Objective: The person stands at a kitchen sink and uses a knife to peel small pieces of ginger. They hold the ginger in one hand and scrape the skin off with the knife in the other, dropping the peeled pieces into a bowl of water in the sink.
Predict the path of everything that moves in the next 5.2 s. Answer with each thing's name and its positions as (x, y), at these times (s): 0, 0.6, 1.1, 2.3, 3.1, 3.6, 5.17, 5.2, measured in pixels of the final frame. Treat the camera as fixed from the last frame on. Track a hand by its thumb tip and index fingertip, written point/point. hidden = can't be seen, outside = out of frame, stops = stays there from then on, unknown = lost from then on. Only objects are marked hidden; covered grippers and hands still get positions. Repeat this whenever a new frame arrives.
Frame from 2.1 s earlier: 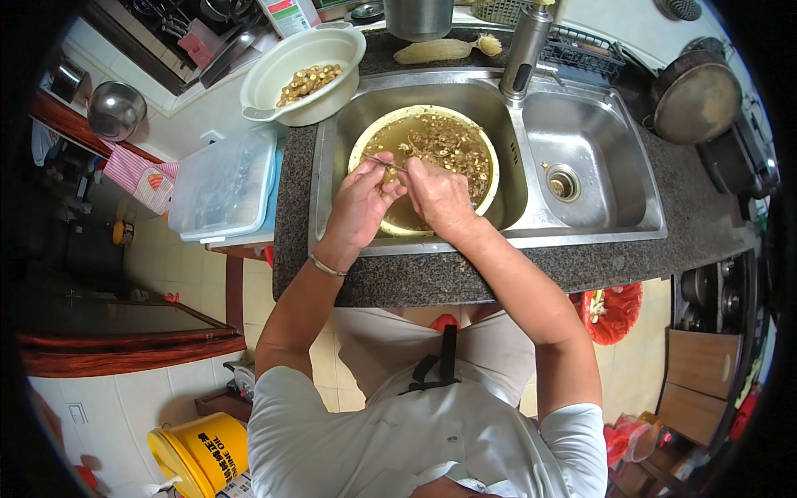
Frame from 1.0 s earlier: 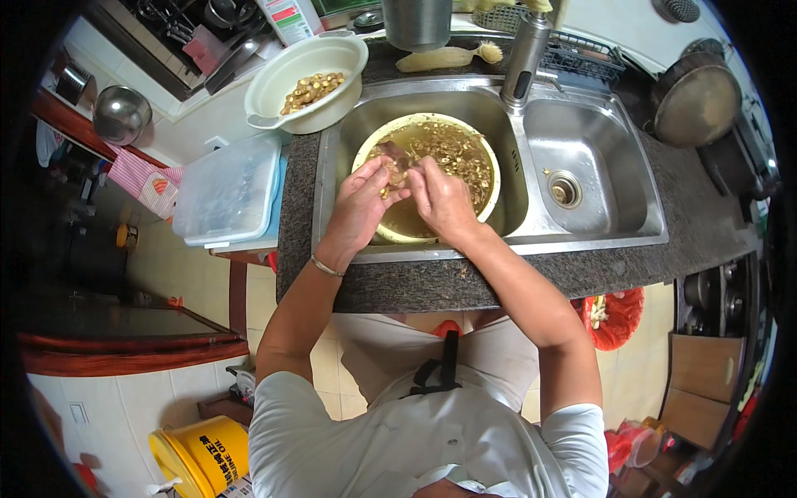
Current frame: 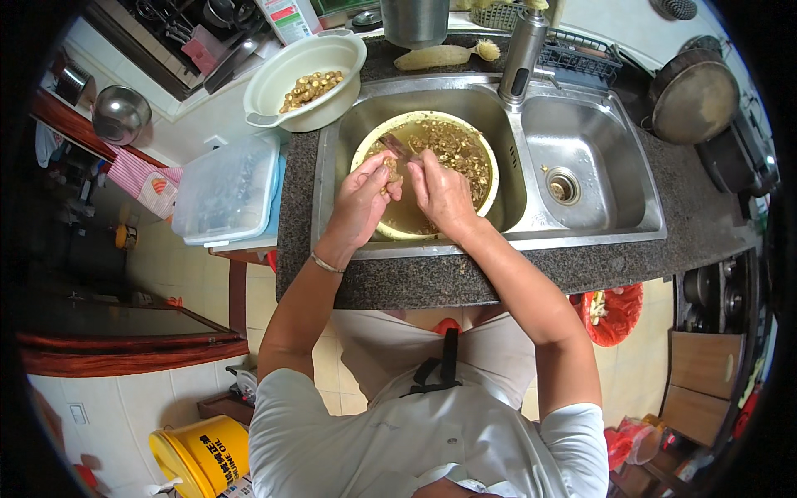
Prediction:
left hand: (385, 168)/(397, 155) (395, 175)/(405, 169) (392, 176)/(401, 165) (397, 180)/(399, 167) (391, 178)/(398, 174) (396, 185)/(400, 174) (392, 179)/(404, 168) (391, 175)/(404, 164)

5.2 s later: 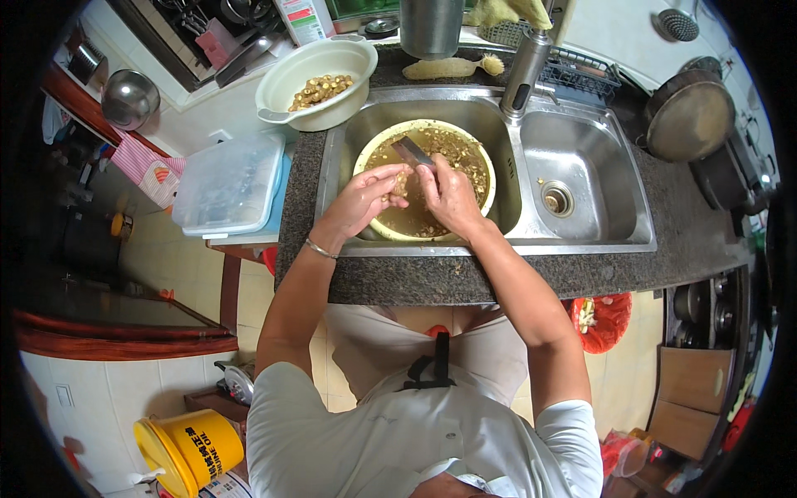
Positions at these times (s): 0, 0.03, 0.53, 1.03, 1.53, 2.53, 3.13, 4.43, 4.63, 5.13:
small metal knife: (413, 154) (414, 154) (416, 153) (415, 155) (412, 157) (405, 163) (394, 170) (402, 166) (396, 171) (405, 164)
left hand: (395, 181)/(407, 172) (394, 178)/(406, 168) (386, 168)/(393, 160) (398, 175)/(398, 166) (402, 181)/(403, 163) (405, 182)/(405, 177) (403, 186)/(406, 181) (389, 177)/(404, 170) (388, 180)/(397, 176) (383, 178)/(391, 179)
right hand: (420, 170)/(429, 172) (422, 170)/(430, 172) (422, 171)/(433, 174) (422, 172)/(431, 173) (420, 175)/(430, 176) (415, 181)/(425, 180) (409, 182)/(421, 182) (412, 180)/(422, 181) (406, 184)/(418, 184) (414, 180)/(425, 181)

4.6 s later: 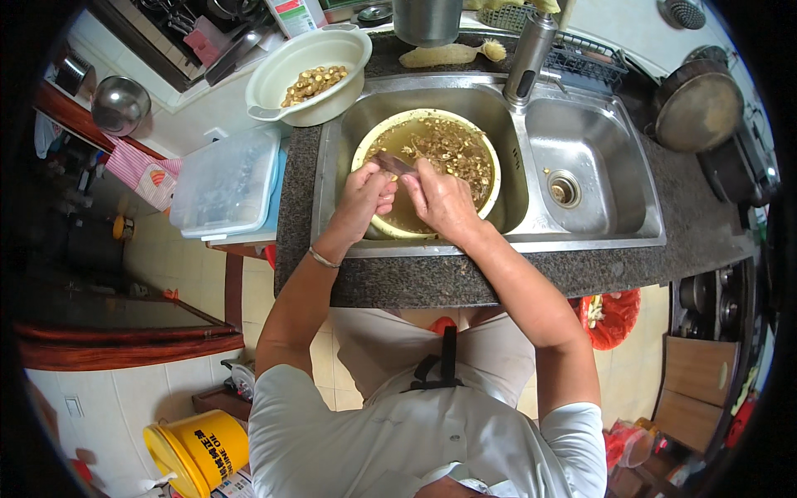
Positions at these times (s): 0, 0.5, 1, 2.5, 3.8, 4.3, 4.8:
small metal knife: (396, 164) (405, 156) (406, 152) (404, 149) (400, 148) (390, 159) (404, 146)
left hand: (388, 174)/(398, 170) (383, 172)/(391, 172) (382, 166)/(385, 171) (382, 159)/(396, 173) (387, 158)/(402, 157) (382, 164)/(396, 165) (383, 157)/(399, 158)

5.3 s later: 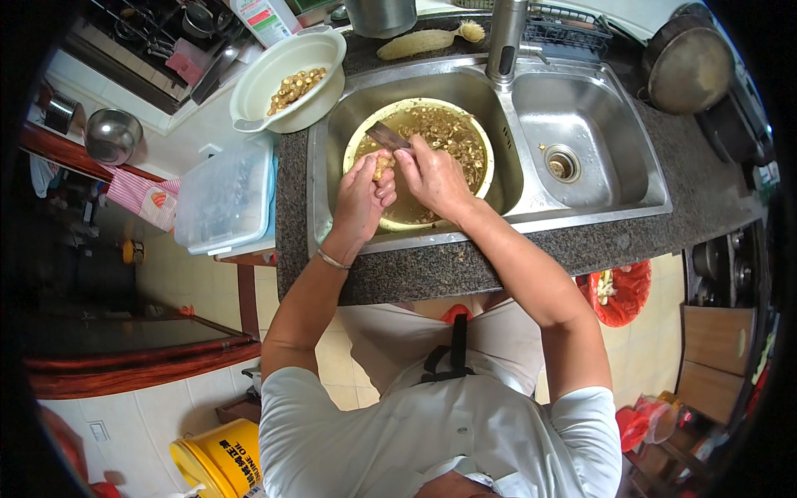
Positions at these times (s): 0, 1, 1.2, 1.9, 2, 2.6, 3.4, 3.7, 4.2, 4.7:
left hand: (372, 158)/(388, 157) (378, 157)/(393, 156) (376, 157)/(392, 156) (386, 164)/(387, 150) (387, 165)/(387, 151) (386, 164)/(392, 150) (384, 166)/(392, 155) (384, 163)/(392, 154) (379, 162)/(391, 158) (378, 157)/(392, 149)

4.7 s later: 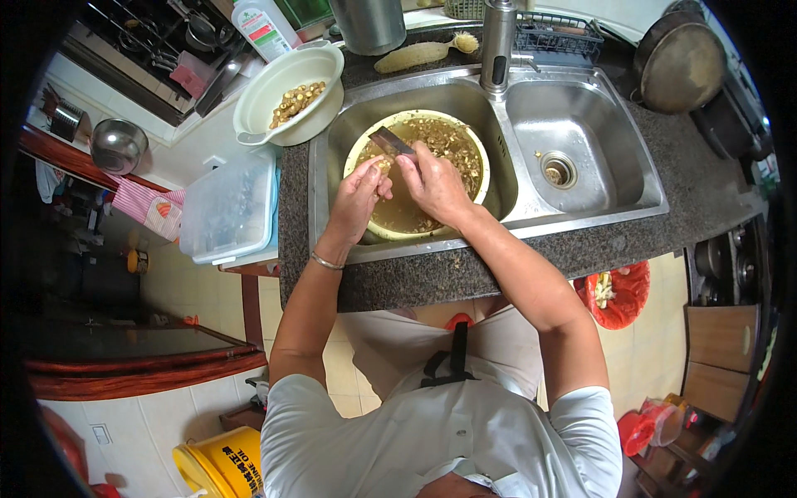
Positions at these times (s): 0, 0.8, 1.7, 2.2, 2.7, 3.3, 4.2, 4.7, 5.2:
small metal knife: (392, 143) (386, 154) (378, 155) (382, 153) (389, 150) (417, 139) (409, 141) stops
partly peeled ginger piece: (382, 166) (379, 176) (377, 179) (379, 177) (376, 177) hidden hidden (376, 164) (351, 135)
left hand: (376, 168)/(389, 160) (381, 169)/(390, 168) (373, 168)/(382, 173) (372, 167)/(384, 165) (370, 166)/(389, 166) (393, 196)/(388, 196) (385, 184)/(390, 189) (371, 159)/(381, 163) (331, 127)/(345, 132)
right hand: (401, 162)/(414, 162) (395, 170)/(409, 171) (391, 172)/(403, 170) (395, 166)/(408, 166) (400, 165)/(412, 166) (426, 154)/(435, 155) (419, 156)/(428, 157) stops

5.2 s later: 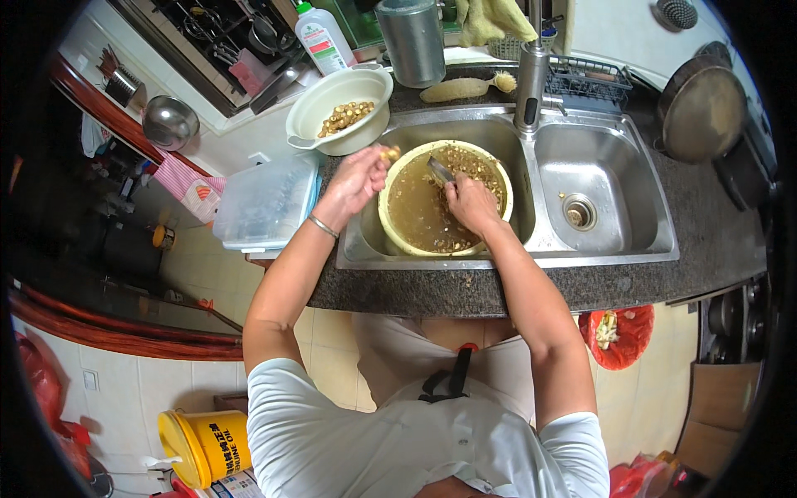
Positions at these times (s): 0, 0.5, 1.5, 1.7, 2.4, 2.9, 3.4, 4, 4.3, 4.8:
small metal knife: (442, 171) (454, 159) (473, 143) (469, 146) (462, 148) (458, 151) (453, 156) (451, 157) (453, 157) (442, 167)
unpeeled ginger piece with roots: hidden hidden hidden hidden hidden (433, 223) (433, 198) (423, 199) (428, 195) (434, 194)
left hand: (374, 145)/(386, 151) (374, 157)/(381, 158) (456, 206)/(446, 217) (444, 238)/(435, 215) (456, 219)/(459, 229) (447, 214)/(448, 214) (432, 185)/(440, 195) (417, 193)/(426, 187) (420, 190)/(428, 182) (430, 191)/(431, 178)
right hand: (451, 185)/(458, 186) (460, 174)/(464, 176) (472, 157)/(475, 160) (469, 159)/(473, 164) (463, 163)/(467, 165) (461, 166)/(467, 169) (458, 169)/(464, 169) (457, 171)/(464, 172) (454, 172)/(457, 175) (437, 179)/(442, 191)

